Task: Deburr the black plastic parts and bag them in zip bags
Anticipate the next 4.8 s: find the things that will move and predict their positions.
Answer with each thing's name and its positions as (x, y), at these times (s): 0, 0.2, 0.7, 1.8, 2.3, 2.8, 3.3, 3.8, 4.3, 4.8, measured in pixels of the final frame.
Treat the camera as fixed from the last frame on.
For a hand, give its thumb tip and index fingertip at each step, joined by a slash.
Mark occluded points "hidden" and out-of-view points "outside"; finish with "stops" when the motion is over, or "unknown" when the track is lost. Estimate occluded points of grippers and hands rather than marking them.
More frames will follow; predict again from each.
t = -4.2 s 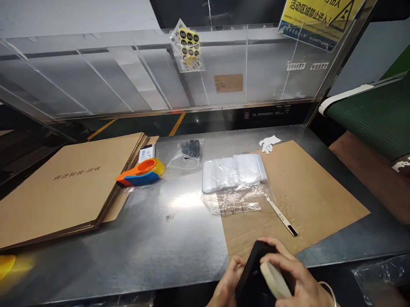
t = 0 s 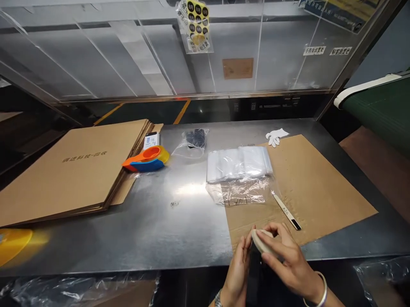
black plastic casing: (254, 264) (249, 245) (237, 246) (237, 238) (227, 235) (229, 238) (225, 239) stops
beige wedge sponge: (264, 244) (252, 266) (263, 265) (307, 208) stops
cream utility knife: (286, 211) (286, 211) (286, 211) (292, 206) (262, 268) (255, 275) (252, 280) stops
left hand: (245, 237)/(255, 228) (238, 230)/(248, 223) (226, 222)/(241, 212) (222, 225)/(236, 217) (211, 223)/(232, 222) (212, 224)/(232, 220) (208, 227)/(217, 211) (206, 229)/(214, 212) (206, 233)/(214, 213) (204, 237)/(211, 215)
right hand: (267, 252)/(257, 231) (253, 277)/(240, 257) (268, 275)/(259, 262) (292, 211)/(289, 213) (264, 276)/(262, 291) (254, 278)/(257, 299) (253, 281)/(254, 299) (251, 283)/(256, 302) stops

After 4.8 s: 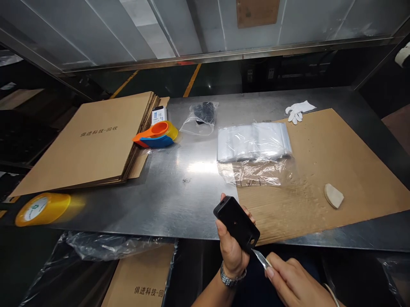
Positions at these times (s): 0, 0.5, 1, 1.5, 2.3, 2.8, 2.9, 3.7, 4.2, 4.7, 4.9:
black plastic casing: (236, 223) (233, 227) (223, 232) (218, 241) (219, 244) (223, 226) (226, 225) (232, 227) (235, 226) (240, 227) (241, 227)
cream utility knife: (265, 263) (264, 265) (264, 258) (260, 259) (259, 259) (271, 237) (272, 237) (269, 248) stops
left hand: (216, 219)/(224, 196) (210, 224)/(216, 199) (196, 242)/(198, 211) (192, 259)/(187, 223) (195, 264)/(186, 230) (201, 222)/(207, 201) (206, 216)/(214, 198) (213, 216)/(221, 197) (218, 213)/(224, 196) (225, 208)/(232, 194) (226, 210)/(231, 195)
right hand: (268, 267)/(272, 286) (264, 266)/(269, 287) (273, 267)/(262, 246) (268, 272)/(257, 246) (269, 270)/(257, 246) (280, 245)/(268, 225) (281, 246)/(270, 226) (280, 257)/(269, 238) (283, 254)/(271, 237) (281, 252)/(285, 263) (280, 251)/(283, 261)

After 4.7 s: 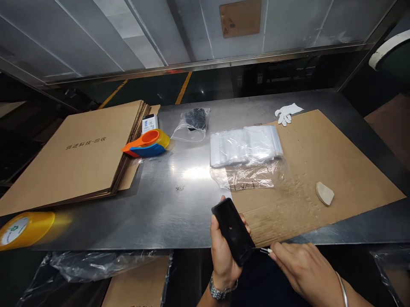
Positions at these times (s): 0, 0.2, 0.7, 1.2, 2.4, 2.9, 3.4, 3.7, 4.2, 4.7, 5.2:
black plastic casing: (233, 232) (234, 232) (244, 229) (262, 245) (280, 277) (275, 267) (274, 259) (270, 262) (272, 260) (259, 242) (261, 219)
cream utility knife: (268, 252) (266, 251) (284, 253) (267, 256) (289, 236) (302, 223) (286, 229) (292, 236) (283, 229) (293, 258) (311, 202)
left hand: (217, 214)/(225, 199) (218, 216)/(224, 200) (233, 209)/(253, 219) (251, 217)/(268, 234) (264, 236)/(292, 279) (259, 231)/(284, 263) (255, 238)/(262, 231) (252, 232)/(272, 232) (254, 232)/(267, 228) (243, 218)/(265, 233) (257, 207)/(250, 198)
right hand: (275, 254)/(279, 265) (274, 253)/(278, 263) (274, 264)/(276, 273) (259, 273)/(269, 262) (275, 233)/(283, 248) (281, 216)/(278, 217) (271, 224)/(273, 240) (275, 224)/(271, 229) (267, 235)/(268, 229) (278, 259)/(272, 228) (291, 200)/(288, 191)

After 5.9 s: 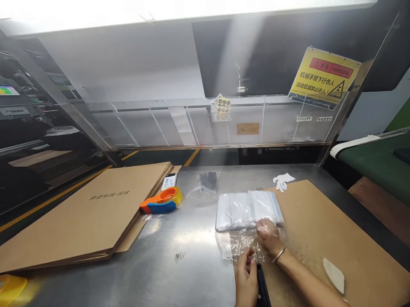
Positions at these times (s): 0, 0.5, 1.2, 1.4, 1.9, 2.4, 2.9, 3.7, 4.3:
black plastic casing: (262, 285) (262, 285) (262, 285) (262, 285) (262, 285) (262, 285) (262, 285) (262, 285) outside
clear zip bag: (261, 236) (254, 269) (250, 298) (251, 299) (252, 294) (264, 291) (266, 272) (250, 258) (253, 288)
left hand: (255, 256)/(252, 248) (252, 249)/(254, 245) (239, 277)/(246, 272) (240, 278)/(246, 274) (238, 280)/(242, 274) (242, 278)/(246, 280) (256, 280)/(256, 291) (230, 275)/(233, 262) (247, 292)/(251, 290)
right hand: (259, 228)/(255, 229) (266, 289)/(258, 278) (286, 269)/(277, 282) (281, 274)/(275, 284) (275, 283)/(280, 296) (286, 263)/(288, 277) (258, 300)/(255, 299) (263, 282)/(262, 278) outside

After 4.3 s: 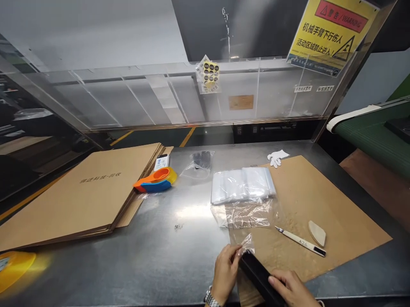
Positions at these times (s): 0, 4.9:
black plastic casing: (398, 129) outside
right hand: (269, 277)/(276, 297) outside

